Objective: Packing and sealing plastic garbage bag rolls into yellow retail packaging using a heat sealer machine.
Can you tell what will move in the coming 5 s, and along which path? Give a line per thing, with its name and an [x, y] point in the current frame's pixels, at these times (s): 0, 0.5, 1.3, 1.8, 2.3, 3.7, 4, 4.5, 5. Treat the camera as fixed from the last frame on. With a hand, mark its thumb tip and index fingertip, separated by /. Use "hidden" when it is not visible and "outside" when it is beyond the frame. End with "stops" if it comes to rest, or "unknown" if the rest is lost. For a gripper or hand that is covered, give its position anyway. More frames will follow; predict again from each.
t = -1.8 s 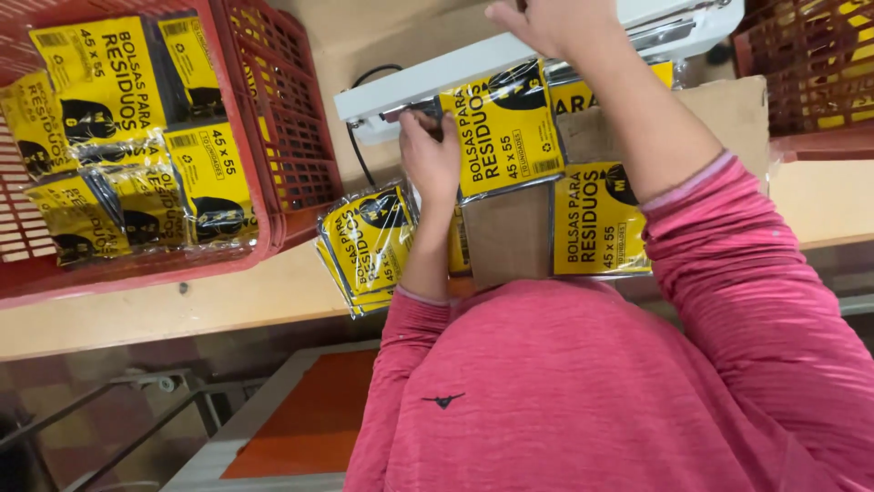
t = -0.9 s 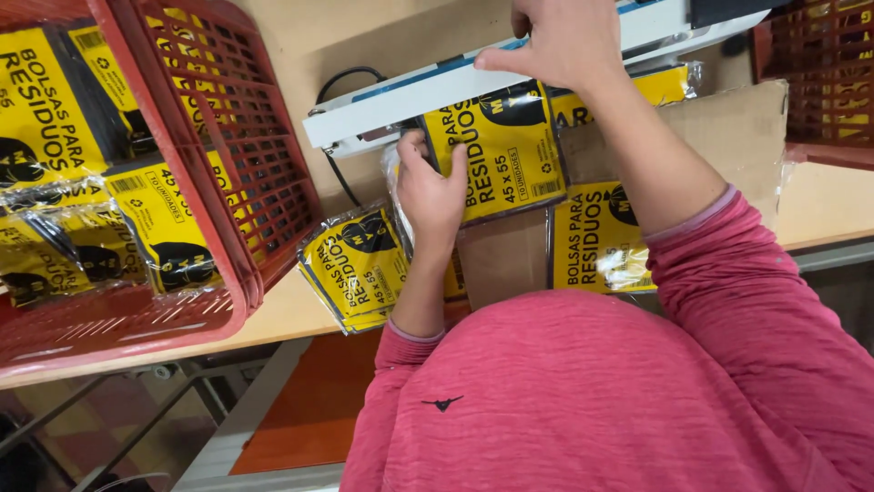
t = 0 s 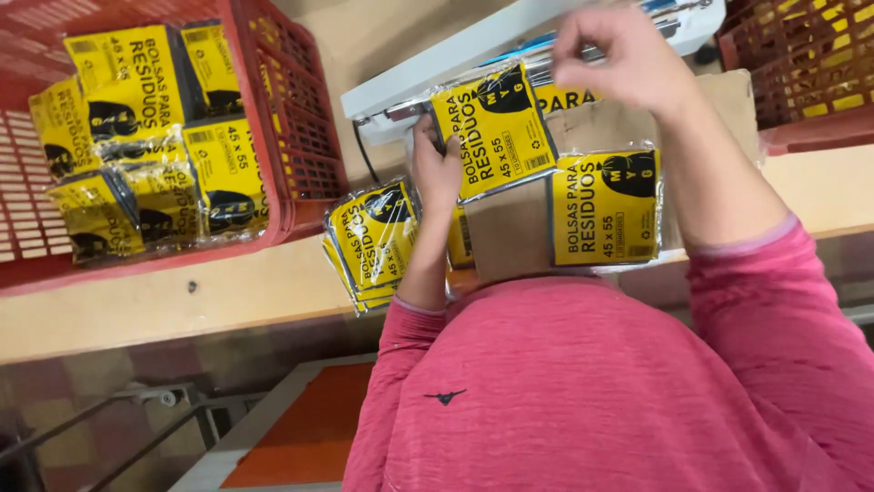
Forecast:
white heat sealer arm: [526, 25] [526, 25] [526, 25] [526, 25] [542, 26] [527, 47] [538, 51] [508, 42] [508, 42]
yellow garbage bag pack: [494, 133] [398, 231] [383, 231] [383, 231] [383, 231] [383, 231] [383, 231] [383, 231] hidden
yellow garbage bag pack: [606, 208] [611, 213] [523, 193] [507, 150] [494, 130] [494, 131] [500, 131] [463, 177] [395, 266]
stack of yellow garbage bag packs: [371, 249] [371, 249] [371, 249] [371, 249] [371, 249] [371, 249] [371, 249] [371, 249] [389, 265]
left hand: [453, 140]/[427, 118] [372, 242]/[344, 230] [477, 156]/[473, 156] [451, 122]/[440, 120] [444, 100]/[421, 114] [469, 132]/[428, 119] [469, 130]/[434, 118] [434, 194]/[406, 175] [361, 277]/[320, 279]
right hand: [558, 72]/[569, 66] [654, 166]/[676, 144] [560, 126]/[573, 109] [536, 78]/[557, 71] [487, 13]/outside [493, 61]/[531, 40] [500, 56]/[534, 39] [462, 139]/[471, 99] [382, 259]/[363, 209]

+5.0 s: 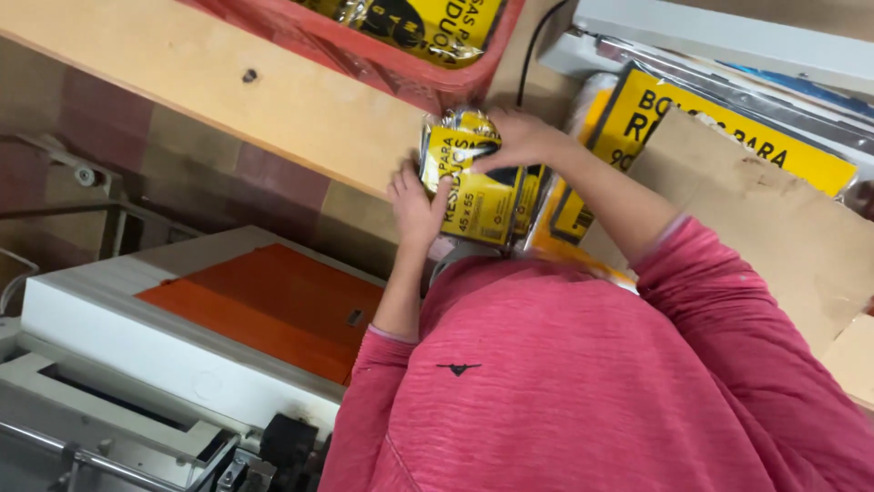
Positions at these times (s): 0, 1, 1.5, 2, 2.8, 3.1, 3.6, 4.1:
stack of yellow garbage bag packs: [471, 184] [446, 215] [322, 239] outside outside outside outside outside
left hand: [446, 177]/[405, 155] [430, 239]/[420, 216] [320, 267]/[317, 216] outside outside outside outside outside
right hand: [478, 174]/[486, 114] [474, 193]/[489, 163] [375, 259]/[340, 166] outside [428, 48]/[435, 22] [427, 39]/[438, 19] [425, 31]/[439, 10] [428, 27]/[442, 9]

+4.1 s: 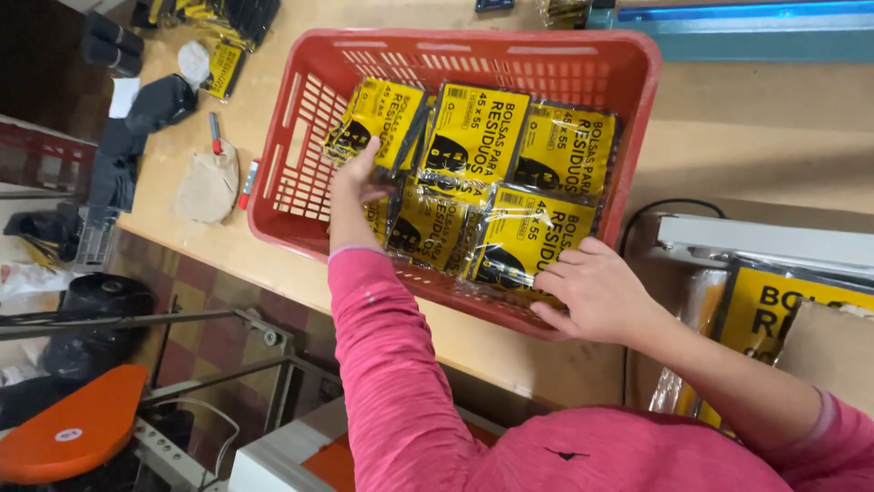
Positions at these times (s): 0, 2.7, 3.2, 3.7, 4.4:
left hand: [376, 132]/[378, 157] outside outside outside outside

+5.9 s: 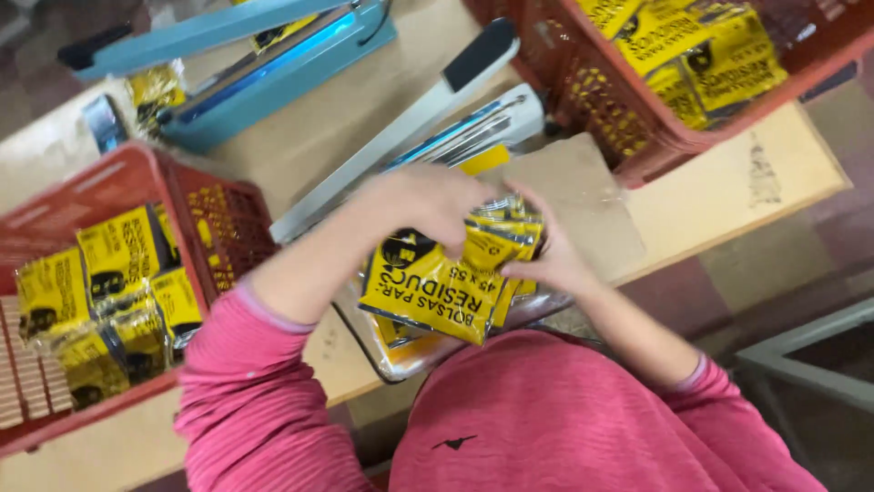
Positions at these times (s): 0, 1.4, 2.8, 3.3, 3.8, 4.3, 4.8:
white heat sealer arm: [396, 134] [396, 134] [396, 134] [396, 134] [396, 134] [420, 148] [432, 142]
loose bunch of yellow garbage bag packs: [444, 273] [536, 271] stops
yellow garbage bag pack: hidden hidden [479, 248] [423, 255] [417, 233] [424, 228] [424, 226]
brown cardboard sheet: [567, 219] [507, 254] [519, 247] stops
left hand: [452, 260]/[487, 215] [408, 298]/[386, 286] [427, 223]/[428, 219] [372, 242]/[358, 243] [376, 227]/[362, 238] [375, 223]/[363, 236] [381, 223]/[368, 233]
right hand: [504, 272]/[517, 189] [597, 231]/[607, 206] [502, 202]/[506, 173] [424, 195]/[428, 202] [422, 183]/[430, 177] [409, 148]/[437, 142] [415, 158]/[442, 146]

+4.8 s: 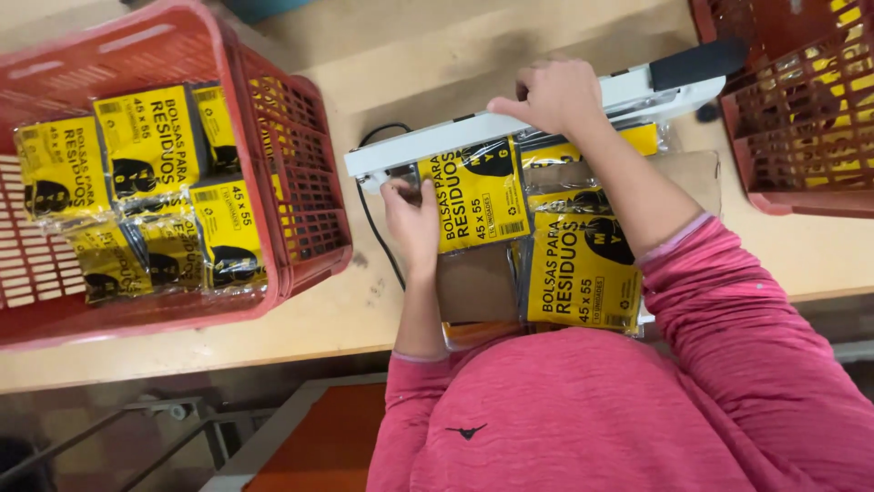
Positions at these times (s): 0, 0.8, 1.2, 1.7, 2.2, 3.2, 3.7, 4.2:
yellow garbage bag pack: [475, 194] [472, 193] [470, 191] [472, 186] [434, 234] [374, 306] stops
yellow garbage bag pack: [584, 271] [584, 271] [584, 271] [584, 271] [584, 271] [553, 262] [473, 204] [482, 193]
left hand: [428, 181]/[409, 189] [448, 207]/[415, 203] [449, 206]/[417, 203] [446, 205]/[414, 196] [402, 267]/[391, 264] [485, 238]/[490, 229] [422, 184]/[408, 191] [433, 172]/[422, 185]
right hand: [492, 108]/[527, 98] [490, 117]/[528, 95] [489, 115]/[525, 94] [487, 111]/[525, 91] [583, 191]/[592, 174] [589, 211]/[593, 209] [511, 142]/[518, 143] [482, 98]/[516, 87]

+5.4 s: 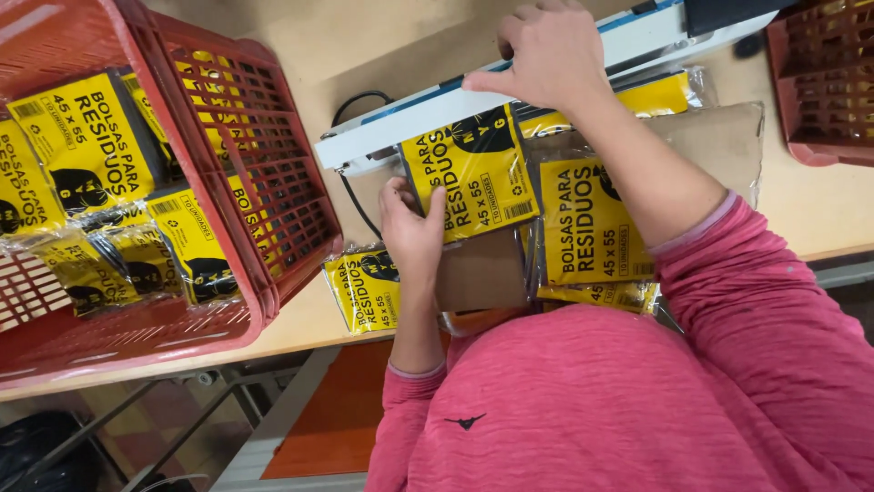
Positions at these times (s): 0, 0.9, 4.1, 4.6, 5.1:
white heat sealer arm: [539, 79] [530, 123] hidden hidden [635, 466]
left hand: [442, 189]/[407, 182] [420, 227]/[405, 229] unknown
right hand: [466, 87]/[520, 59] [475, 95]/[493, 88] outside outside outside

